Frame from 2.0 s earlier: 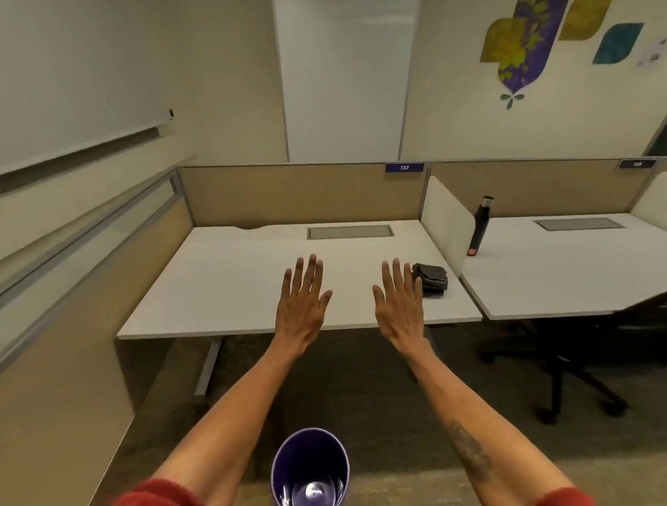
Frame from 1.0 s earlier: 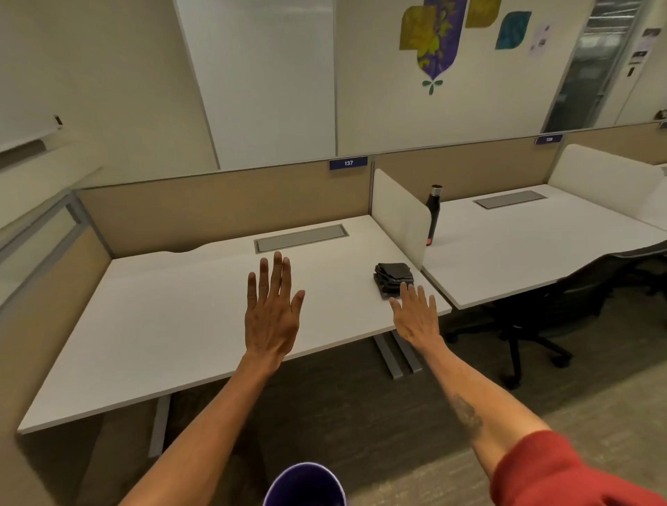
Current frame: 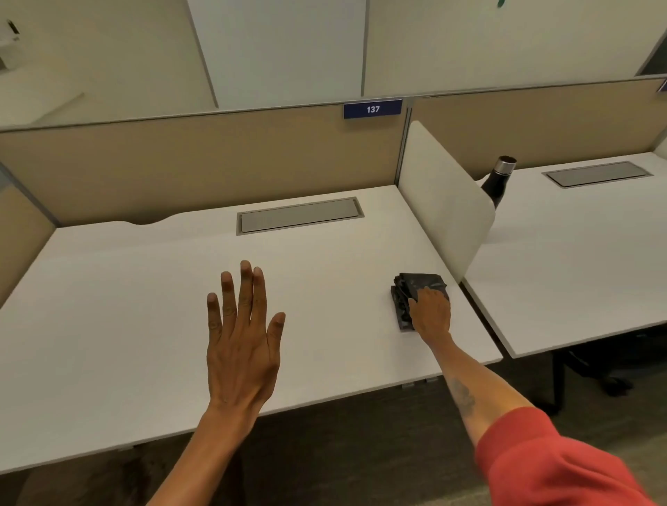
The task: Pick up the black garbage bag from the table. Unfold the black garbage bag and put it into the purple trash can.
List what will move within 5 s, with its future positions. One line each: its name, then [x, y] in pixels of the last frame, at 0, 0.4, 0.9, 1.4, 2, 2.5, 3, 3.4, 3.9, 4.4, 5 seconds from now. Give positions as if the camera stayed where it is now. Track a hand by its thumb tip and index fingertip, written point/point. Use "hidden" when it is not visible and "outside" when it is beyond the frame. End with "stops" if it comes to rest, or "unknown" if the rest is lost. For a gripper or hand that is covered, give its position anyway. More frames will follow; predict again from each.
black garbage bag: [423, 285] [424, 283] [413, 271] [408, 298] [322, 462] outside outside outside outside outside outside
left hand: [278, 313]/[252, 270] [284, 307]/[261, 270] [287, 305]/[264, 269] [254, 368]/[229, 311] outside outside outside outside outside outside outside
right hand: [415, 297]/[423, 297] [422, 295]/[419, 304] [430, 278]/[431, 278] [432, 313]/[432, 311] outside outside outside outside outside outside outside

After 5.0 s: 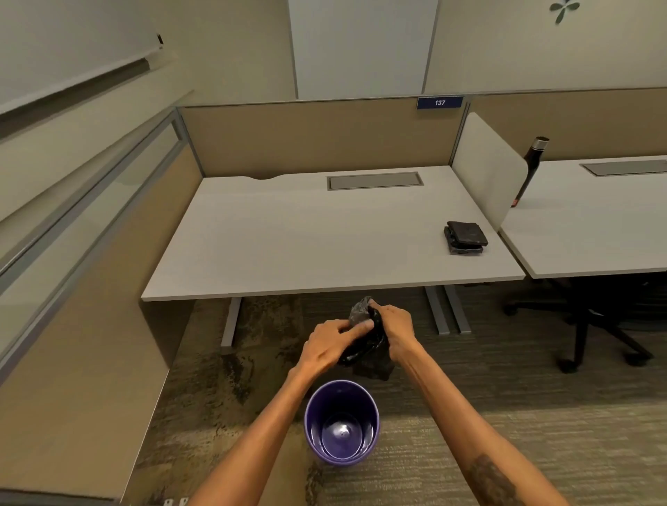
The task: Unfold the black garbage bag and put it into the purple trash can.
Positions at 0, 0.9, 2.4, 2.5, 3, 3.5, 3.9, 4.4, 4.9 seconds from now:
black garbage bag: [367, 338] [354, 348] [356, 382] [355, 383] [350, 398] [344, 415] [345, 416] [341, 410] [342, 419]
left hand: [370, 322]/[361, 341] [297, 331]/[299, 324] [291, 400]/[307, 371] [292, 399]/[304, 366] [302, 422]/[294, 374] [311, 436]/[302, 394] [310, 448]/[298, 402] [312, 419]/[294, 395] [308, 445]/[304, 431]
right hand: [370, 303]/[368, 312] [408, 331]/[406, 324] [416, 375]/[411, 360] [416, 373]/[412, 360] [388, 401]/[393, 376] [372, 421]/[379, 402] [372, 444]/[386, 410] [373, 418]/[376, 407] [370, 448]/[376, 430]

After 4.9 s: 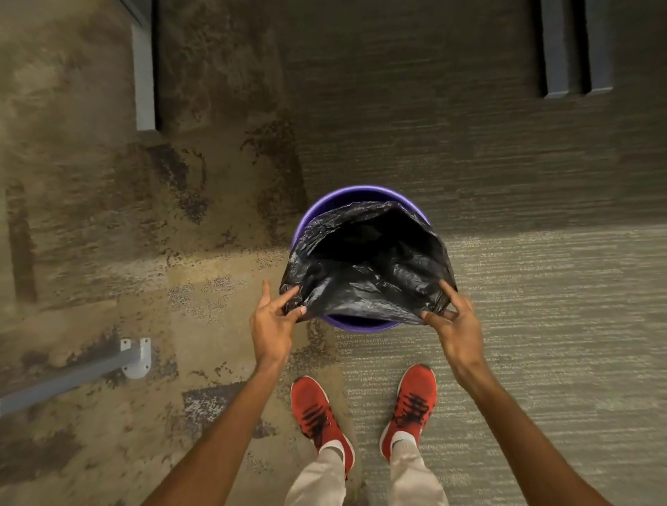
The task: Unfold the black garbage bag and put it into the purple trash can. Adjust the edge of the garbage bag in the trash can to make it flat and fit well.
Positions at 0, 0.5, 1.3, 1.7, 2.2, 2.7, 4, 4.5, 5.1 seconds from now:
black garbage bag: [368, 264] [365, 278] [362, 274] [367, 269] [366, 268] stops
left hand: [301, 311]/[292, 286] [311, 323]/[288, 281] [285, 278]/[282, 254] [297, 252]/[291, 237] [309, 244]/[301, 228] [324, 233]/[311, 205] [332, 203]/[328, 202] [324, 192]/[328, 188] [318, 191]/[324, 186]
right hand: [425, 315]/[437, 283] [419, 324]/[433, 300] [439, 279]/[447, 268] [433, 265]/[449, 250] [420, 248]/[437, 216] [421, 226]/[421, 204] [431, 220]/[428, 223] [425, 210]/[429, 215] [422, 203]/[418, 207]

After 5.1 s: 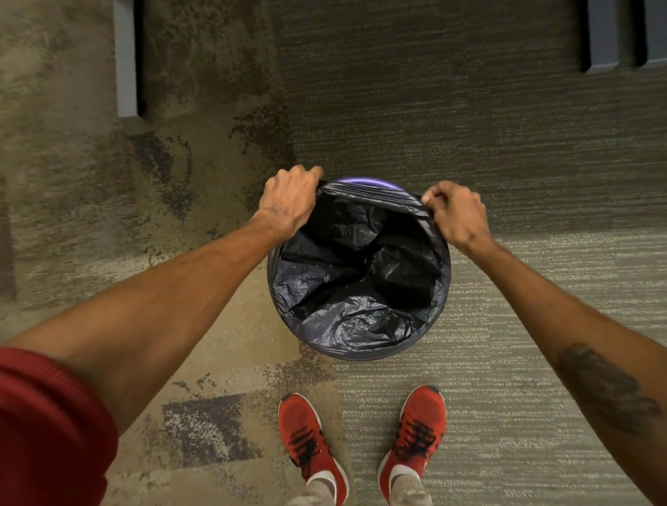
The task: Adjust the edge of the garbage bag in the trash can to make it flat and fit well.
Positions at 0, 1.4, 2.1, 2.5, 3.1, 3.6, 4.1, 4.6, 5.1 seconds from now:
left hand: [300, 182]/[309, 176] [300, 196]/[311, 201] [278, 234]/[275, 229] [265, 257]/[271, 262] [358, 326]/[343, 287] [358, 310]/[350, 291] [360, 293]/[359, 270] [336, 282]/[330, 258] [299, 324]/[279, 312]
right hand: [430, 197]/[425, 202] [413, 210]/[404, 215] [407, 205]/[415, 197] [456, 223]/[446, 226] [452, 288]/[455, 285] [371, 294]/[363, 269] [374, 272]/[367, 256] [382, 272]/[390, 245] [406, 328]/[422, 305]

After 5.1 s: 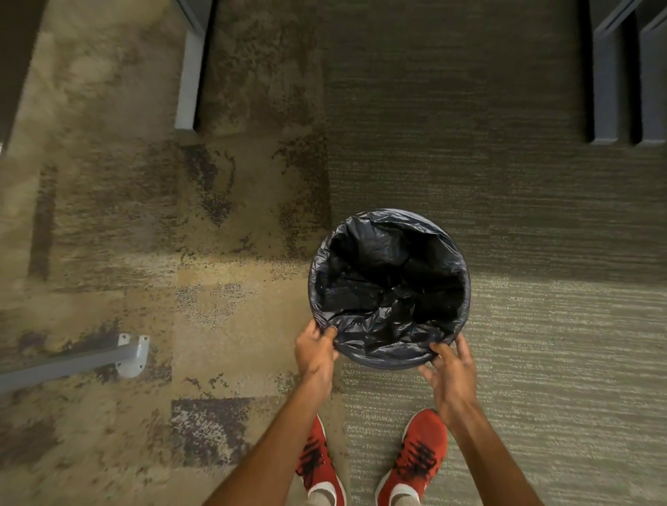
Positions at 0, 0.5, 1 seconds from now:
black garbage bag: [389, 288] [271, 239] [186, 222]
purple trash can: [389, 289] [276, 241] [192, 223]
left hand: [334, 330]/[313, 318] [223, 296]/[217, 285] [150, 277]/[150, 268]
right hand: [429, 344]/[443, 326] [319, 284]/[340, 260] [229, 255]/[253, 234]

